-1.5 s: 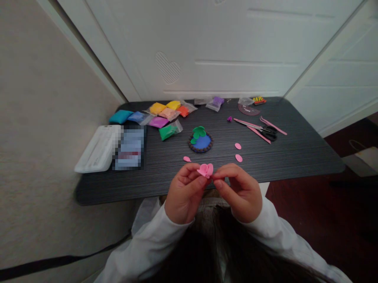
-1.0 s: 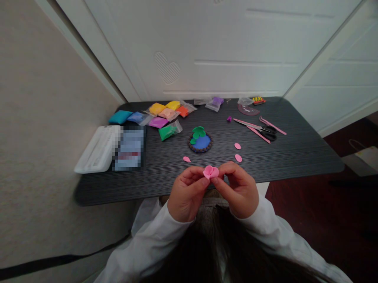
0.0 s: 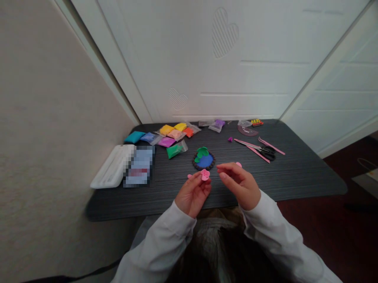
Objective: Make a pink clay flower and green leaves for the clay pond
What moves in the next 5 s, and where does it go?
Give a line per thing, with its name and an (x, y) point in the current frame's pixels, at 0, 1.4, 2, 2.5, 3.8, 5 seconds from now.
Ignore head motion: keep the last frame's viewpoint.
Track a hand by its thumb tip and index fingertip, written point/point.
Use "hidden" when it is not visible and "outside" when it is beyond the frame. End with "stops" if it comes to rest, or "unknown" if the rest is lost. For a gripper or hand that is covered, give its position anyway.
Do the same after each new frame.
pink clay flower: (205, 175) (211, 181) (213, 182) (219, 192) (223, 209) (218, 195)
pink clay petal: (239, 164) (238, 165) (238, 165) (231, 175) (224, 200) hidden
left hand: (202, 176)/(203, 172) (208, 184)/(209, 181) (210, 186)/(208, 182) (215, 193)/(213, 189) (217, 206)/(218, 199) (215, 201)/(212, 195)
right hand: (222, 178)/(217, 170) (238, 164)/(238, 162) (239, 163)/(239, 164) (235, 174)/(235, 173) (230, 206)/(225, 199) (227, 200)/(225, 184)

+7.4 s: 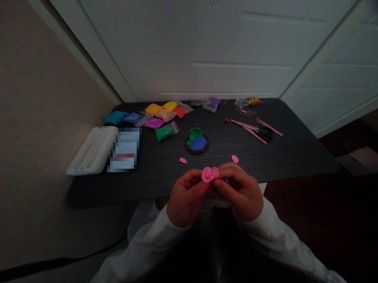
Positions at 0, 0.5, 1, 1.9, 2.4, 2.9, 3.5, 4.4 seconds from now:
pink clay flower: (210, 175) (206, 168) (209, 179) (215, 189) stops
left hand: (208, 181)/(207, 174) (204, 174)/(206, 169) (209, 184)/(206, 178) (212, 197)/(211, 188) (210, 195)/(210, 187) (211, 194)/(208, 187) (213, 196)/(211, 180) (213, 195)/(211, 181)
right hand: (216, 184)/(213, 179) (214, 178)/(213, 173) (214, 185)/(214, 178) (217, 194)/(216, 190) (218, 195)/(215, 190) (222, 191)/(218, 187) (221, 194)/(218, 187) (215, 207)/(215, 188)

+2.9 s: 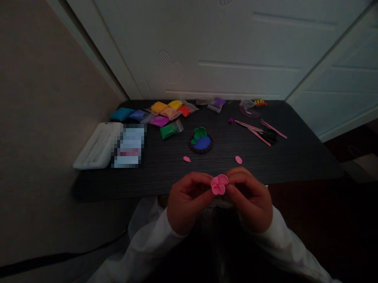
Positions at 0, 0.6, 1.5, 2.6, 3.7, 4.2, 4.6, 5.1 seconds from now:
pink clay flower: (219, 185) (221, 185) (221, 186) (220, 180) (223, 191) (221, 187) stops
left hand: (216, 193)/(213, 185) (218, 194)/(217, 179) (218, 193)/(216, 180) (214, 185)/(217, 180) (217, 193)/(220, 187) (215, 190)/(215, 183) (218, 192)/(220, 183) (219, 192)/(222, 184)
right hand: (228, 190)/(224, 186) (226, 193)/(224, 186) (220, 206)/(221, 186) (226, 186)/(223, 177) (229, 197)/(227, 190) (228, 199)/(230, 189) (228, 198)/(226, 190) (227, 194)/(229, 189)

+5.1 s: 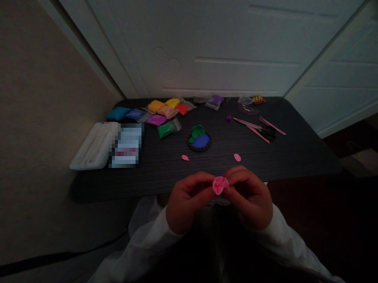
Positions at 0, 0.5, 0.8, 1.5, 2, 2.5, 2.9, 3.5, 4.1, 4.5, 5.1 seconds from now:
pink clay flower: (220, 185) (220, 183) (218, 181) (200, 161) (202, 163) (203, 162) (199, 161) (203, 167) (193, 169) (192, 166) (199, 158)
left hand: (217, 191)/(219, 183) (215, 189)/(215, 181) (213, 186)/(209, 178) (199, 167)/(199, 160) (201, 168)/(199, 161) (200, 166)/(198, 161) (196, 165)/(197, 164) (201, 170)/(198, 164) (195, 166)/(194, 171) (194, 163)/(194, 171) (194, 163)/(196, 159)
right hand: (225, 192)/(226, 187) (223, 192)/(222, 186) (224, 191)/(220, 184) (244, 157)/(242, 156) (244, 158)/(241, 156) (244, 158)/(241, 155) (248, 155)/(247, 153) stops

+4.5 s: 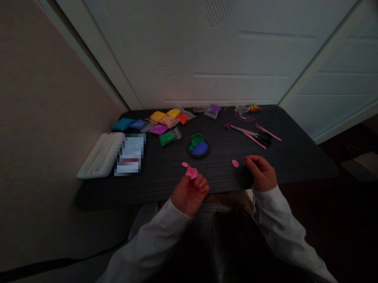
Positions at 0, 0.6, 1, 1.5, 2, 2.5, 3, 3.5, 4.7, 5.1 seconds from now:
pink clay flower: (191, 173) (198, 165) (199, 167) (212, 184) (215, 187) (217, 188) (213, 153) (196, 140) stops
left hand: (193, 170)/(193, 177) (194, 169)/(195, 166) (198, 172)/(199, 167) (211, 190)/(206, 179) (213, 192)/(209, 184) (210, 195)/(211, 185) (195, 165)/(191, 151) (193, 141)/(194, 132) stops
right hand: (248, 161)/(247, 158) (247, 161)/(246, 159) (247, 162)/(245, 159) (218, 201)/(219, 189) (219, 198)/(220, 189) (221, 197)/(219, 188) (216, 159)/(216, 156) (200, 143)/(198, 140) stops

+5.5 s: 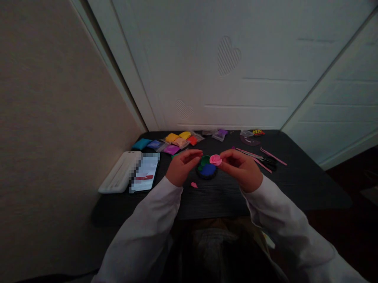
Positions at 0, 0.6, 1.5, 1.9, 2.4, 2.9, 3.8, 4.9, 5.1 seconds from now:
pink clay flower: (216, 160) (220, 185) (218, 193) (218, 194) (227, 213) (225, 206) (223, 200) stops
left hand: (201, 159)/(203, 153) (219, 192)/(214, 183) (215, 194)/(214, 190) (216, 196)/(213, 191) (224, 211)/(224, 208) (222, 205)/(222, 203) (220, 202)/(219, 198) stops
right hand: (217, 164)/(216, 161) (222, 192)/(222, 187) (244, 187)/(242, 183) (244, 186)/(244, 181) (245, 184)/(240, 179) (245, 185)/(242, 184) stops

